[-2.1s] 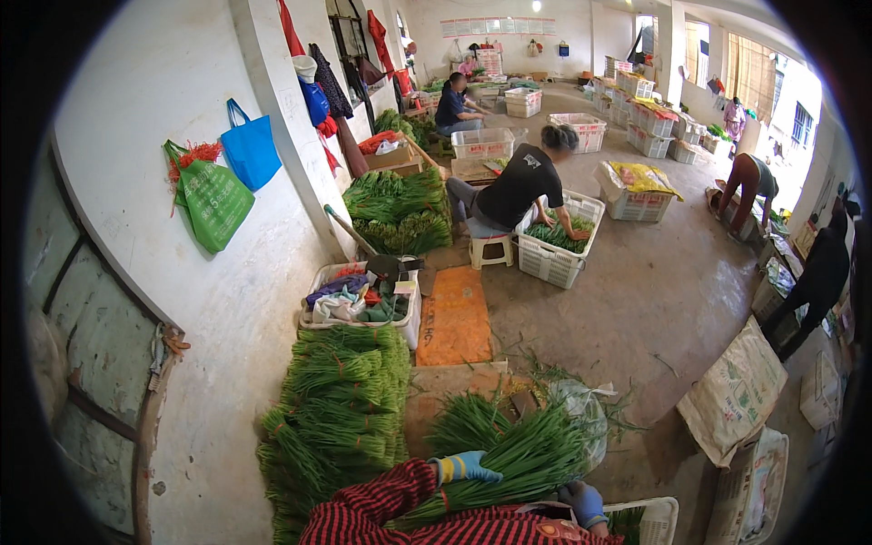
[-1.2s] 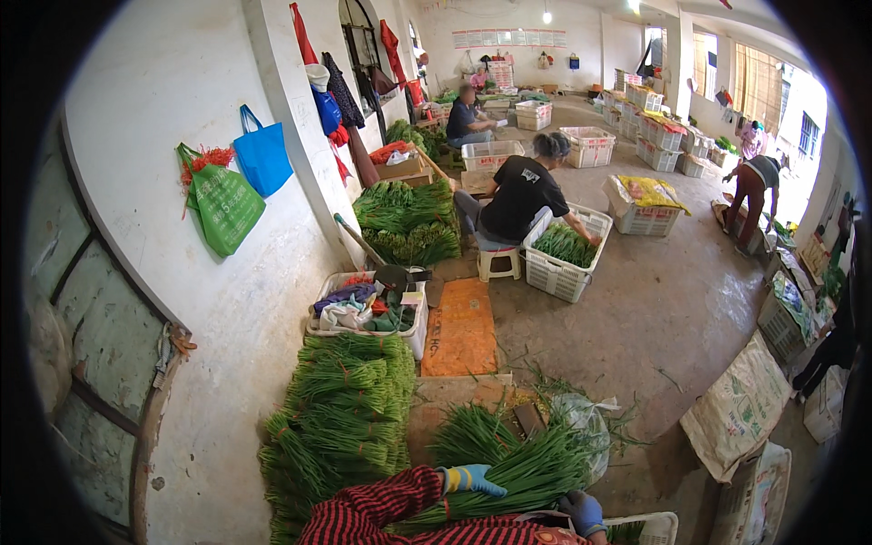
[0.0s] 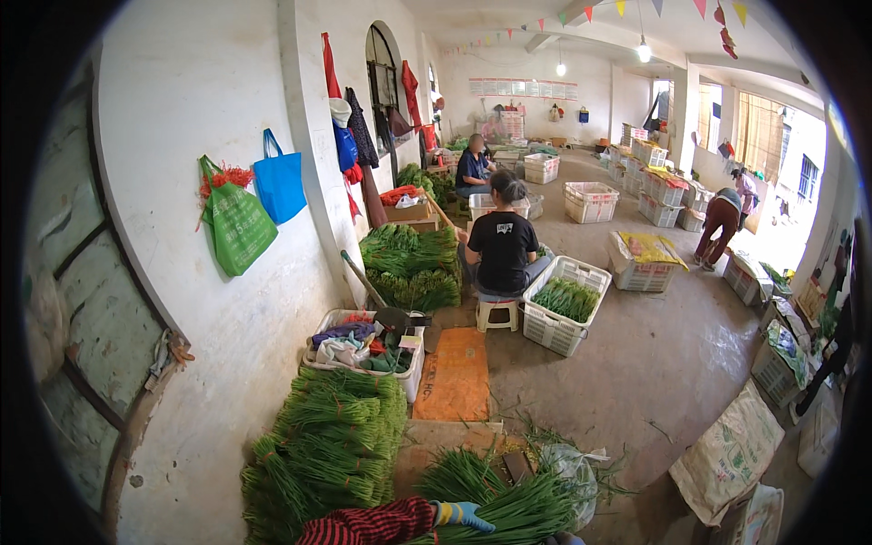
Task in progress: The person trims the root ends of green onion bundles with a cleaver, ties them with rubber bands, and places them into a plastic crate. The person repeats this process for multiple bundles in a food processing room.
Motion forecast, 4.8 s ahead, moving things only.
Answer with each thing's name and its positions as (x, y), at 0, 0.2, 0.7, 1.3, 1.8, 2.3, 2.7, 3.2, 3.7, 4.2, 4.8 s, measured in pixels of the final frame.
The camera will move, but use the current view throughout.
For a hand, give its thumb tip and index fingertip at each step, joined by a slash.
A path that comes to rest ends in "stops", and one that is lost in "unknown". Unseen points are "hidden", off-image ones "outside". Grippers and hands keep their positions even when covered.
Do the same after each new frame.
green onion bundle with red band: (518, 518) (518, 518) (517, 517) hidden hidden (534, 509) (512, 526) (511, 524) (511, 526) (519, 524) hidden
left hand: (491, 528)/(481, 512) (491, 526)/(480, 510) (487, 526)/(483, 518) (494, 514)/(489, 503) (496, 512)/(489, 499) (493, 521)/(487, 511) (488, 536)/(486, 522) (492, 537)/(494, 523) (490, 537)/(491, 531) (485, 539)/(491, 533) unknown

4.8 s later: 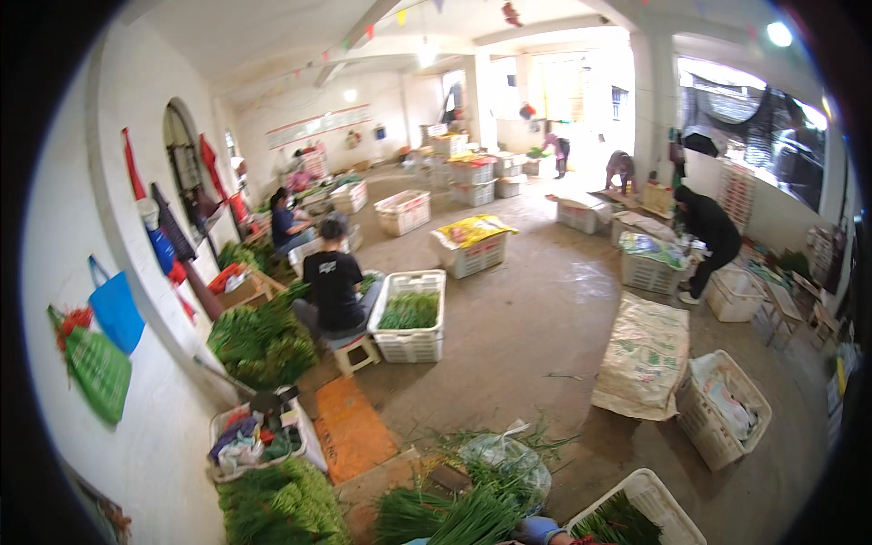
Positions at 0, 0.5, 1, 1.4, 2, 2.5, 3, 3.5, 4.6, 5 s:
green onion bundle with red band: hidden hidden hidden hidden hidden (423, 536) outside outside outside outside
green onion bundle with red band: (413, 512) (413, 512) (413, 512) (413, 512) (413, 512) (413, 512) (413, 512) (413, 512) (455, 516) (470, 514)
right hand: (509, 531)/(514, 530) (511, 534)/(519, 534) (540, 539)/(547, 539) (540, 524)/(545, 523) (543, 517)/(548, 516) outside outside (451, 540)/(458, 530) (490, 534)/outside outside

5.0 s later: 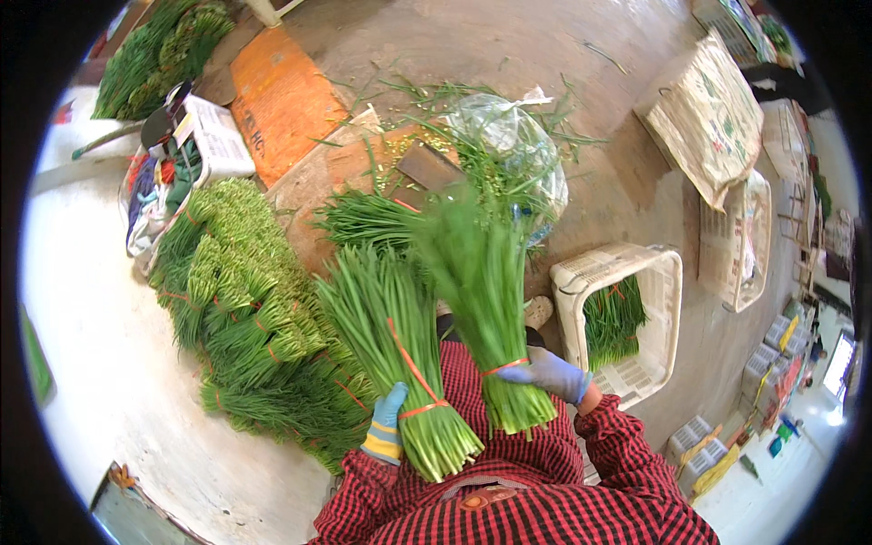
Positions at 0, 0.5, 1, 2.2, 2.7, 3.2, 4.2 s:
green onion bundle with red band: (398, 357) (413, 360) (474, 324) (582, 340) (582, 340) hidden hidden
green onion bundle with red band: (486, 307) (503, 347) (569, 327) (593, 332) (593, 332) hidden hidden
left hand: (401, 384)/(413, 378) (424, 396)/(425, 381) (519, 394)/(506, 366) (591, 428)/(589, 421) (562, 407)/(563, 404) (445, 298)/(433, 295) (436, 272)/(438, 276)
right hand: (499, 374)/(489, 365) (487, 425)/(488, 389) (563, 393)/(571, 357) (585, 371)/(605, 353) (591, 363)/(594, 354) (472, 269)/(474, 232) (461, 244)/(466, 240)

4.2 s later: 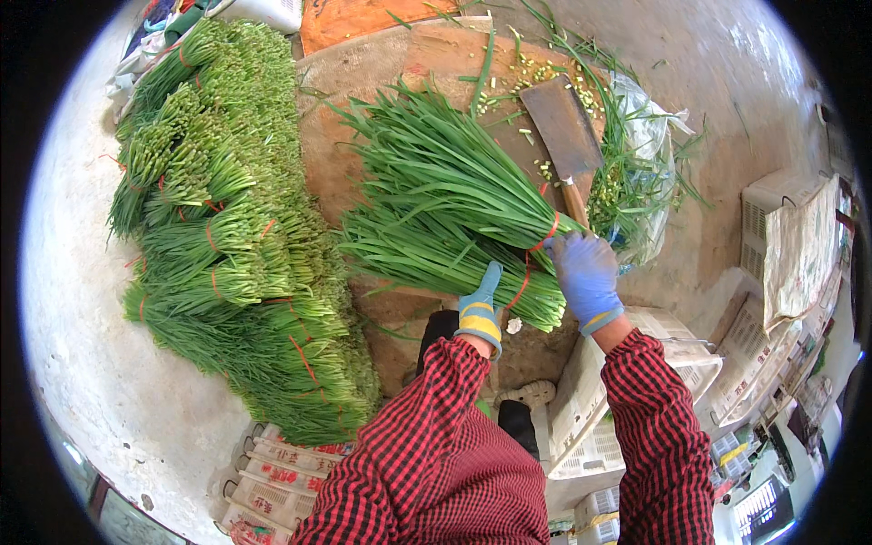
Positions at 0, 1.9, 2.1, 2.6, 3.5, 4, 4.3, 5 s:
green onion bundle with red band: (456, 266) (428, 260) (412, 260) (428, 261) (456, 265) (445, 307) (440, 333) (441, 333)
left hand: (492, 266)/(487, 268) (450, 267)/(444, 264) (454, 268)/(447, 262) (456, 266)/(444, 263) (444, 263)/(441, 259) (406, 371)/(409, 360) (420, 380)/(426, 362) (453, 355)/(450, 341)
right hand: (553, 250)/(562, 248) (476, 264)/(458, 255) (454, 243)/(453, 238) (490, 285)/(490, 275) (502, 311)/(516, 256) (485, 359)/(467, 328) (479, 390)/(462, 378) (514, 425)/(526, 406)

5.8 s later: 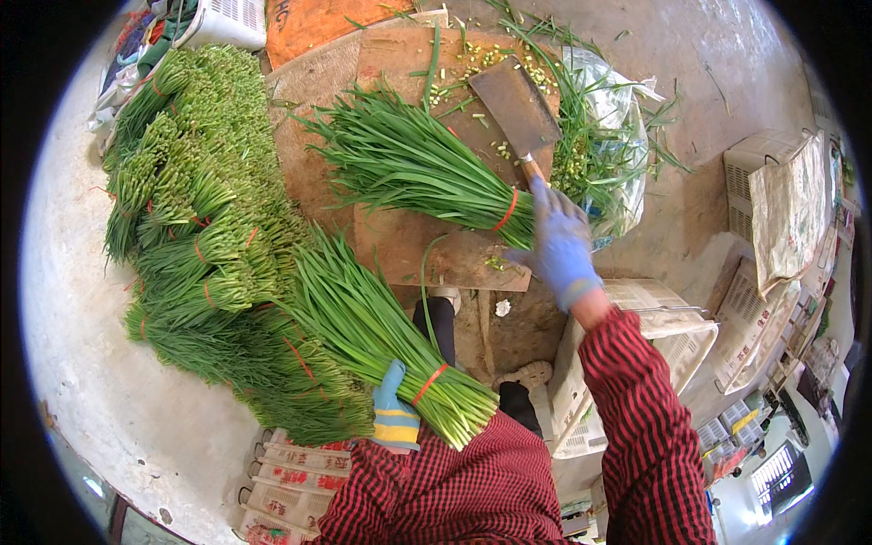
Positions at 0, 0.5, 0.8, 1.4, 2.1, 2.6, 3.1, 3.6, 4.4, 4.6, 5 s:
green onion bundle with red band: (384, 338) (413, 329) (414, 348) (515, 378) (576, 412) (611, 376) stops
green onion bundle with red band: (433, 170) (459, 264) (493, 297) (565, 381) (619, 422) (656, 384) (628, 368) stops
left hand: (393, 365)/(400, 352) (422, 361)/(424, 340) (429, 387)/(428, 358) (517, 421)/(498, 392) (561, 462)/(561, 433) (614, 403)/(613, 394) (585, 402)/(592, 393) (588, 361)/(595, 359) stops
right hand: (518, 249)/(542, 184) (476, 357)/(501, 303) (503, 400)/(533, 335) (537, 455)/(583, 413) (583, 479)/(617, 445) (629, 418)/(662, 406) (609, 401)/(626, 392) (602, 389)/(607, 384) (575, 426)/(573, 419) (601, 396)/(601, 393) (602, 393)/(601, 392)

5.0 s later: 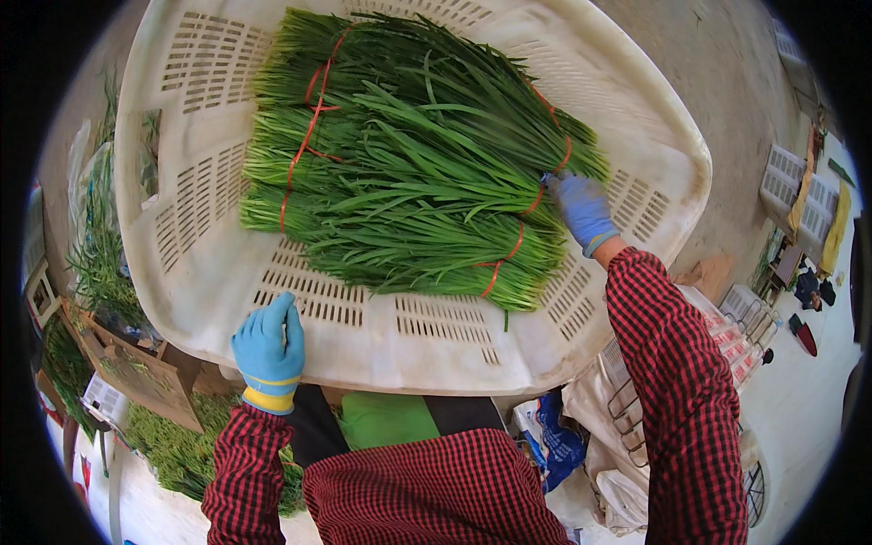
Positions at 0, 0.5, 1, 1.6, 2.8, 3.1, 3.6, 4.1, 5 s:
left hand: (290, 312)/(288, 297) (287, 310)/(287, 296) (290, 310)/(289, 296) (294, 309)/(291, 297) (247, 430)/(234, 418) (216, 455)/(205, 439) (218, 462)/(223, 446) (217, 470)/(217, 454) (392, 445)/(411, 445)
right hand: (553, 186)/(553, 183) (559, 189)/(561, 187) (429, 427)/(433, 419) (541, 177)/(557, 111) (333, 426)/(324, 411) (274, 461)/(272, 446) (197, 445)/(201, 434) (146, 407)/(152, 395) (237, 480)/(239, 469)

